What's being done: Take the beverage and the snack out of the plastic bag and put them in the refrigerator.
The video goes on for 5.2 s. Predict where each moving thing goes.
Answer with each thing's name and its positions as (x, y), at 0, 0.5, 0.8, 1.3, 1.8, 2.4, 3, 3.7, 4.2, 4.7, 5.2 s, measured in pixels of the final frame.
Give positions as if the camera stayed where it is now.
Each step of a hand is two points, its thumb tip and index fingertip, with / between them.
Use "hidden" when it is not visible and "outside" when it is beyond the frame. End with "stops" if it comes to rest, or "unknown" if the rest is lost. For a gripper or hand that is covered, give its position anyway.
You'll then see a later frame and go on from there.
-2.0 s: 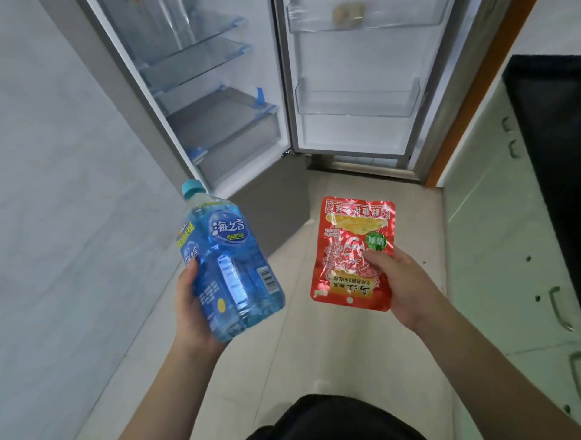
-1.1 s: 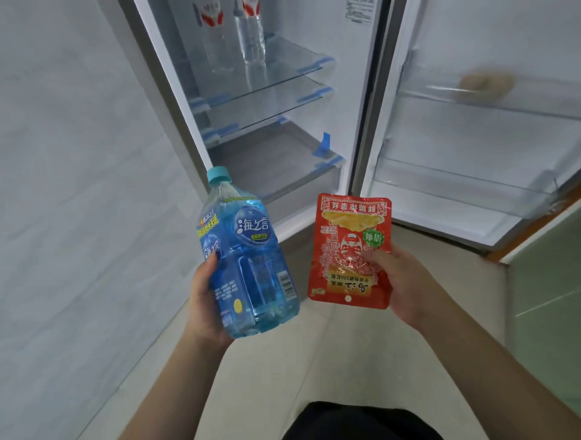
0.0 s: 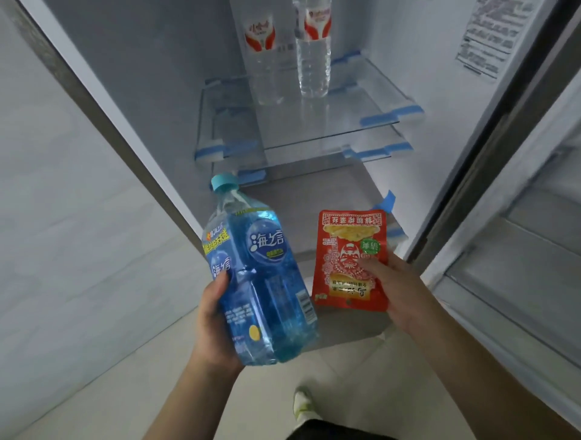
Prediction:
blue beverage bottle: (261, 277) (258, 228) (257, 222) (247, 230) (261, 220) (286, 160) (307, 80) (289, 73) (292, 72) stops
red snack packet: (350, 259) (340, 233) (324, 225) (311, 206) stops
left hand: (244, 261)/(280, 249) (230, 210)/(262, 201) (242, 198)/(271, 193) (225, 208)/(253, 201) (244, 203)/(269, 197) (284, 141)/(278, 140) (310, 82)/(294, 49) (296, 75)/(274, 49) (295, 79)/(265, 51) (292, 77)/(262, 49) (279, 110)/(267, 79)
right hand: (354, 253)/(356, 245) (332, 224)/(334, 223) (320, 215)/(321, 219) (312, 194)/(311, 194) (318, 201)/(322, 200) (325, 142)/(312, 129) (303, 116)/(313, 72) (292, 96)/(303, 56) (290, 97)/(302, 63) (290, 93)/(299, 57) (327, 115)/(338, 96)

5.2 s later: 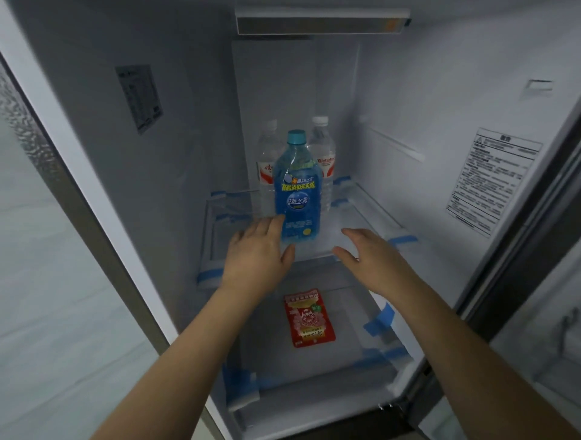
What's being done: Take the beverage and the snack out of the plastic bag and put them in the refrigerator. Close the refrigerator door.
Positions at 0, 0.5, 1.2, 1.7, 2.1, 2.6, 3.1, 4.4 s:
refrigerator door: (536, 345) (536, 345) (536, 345) (536, 345) (536, 345) (536, 345) (536, 345) outside
left hand: (292, 242)/(280, 213) (339, 316)/(338, 277) outside/(494, 394) outside outside outside outside outside
right hand: (336, 248)/(344, 227) (364, 317)/(374, 294) outside outside outside outside outside unknown

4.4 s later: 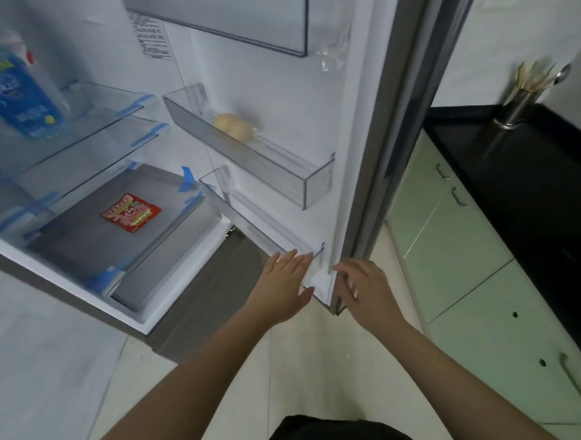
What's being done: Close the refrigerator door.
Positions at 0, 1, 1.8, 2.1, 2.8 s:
refrigerator door: (290, 127) (242, 170) (130, 163) (104, 155) (67, 129)
left hand: (314, 283)/(311, 249) (298, 322)/(285, 295) (166, 316)/(121, 304) (107, 297)/(49, 290) (81, 295)/(26, 261)
right hand: (341, 276)/(333, 268) (313, 301)/(306, 278) (177, 305)/(158, 293) (133, 289)/(114, 260) (102, 247)/(71, 208)

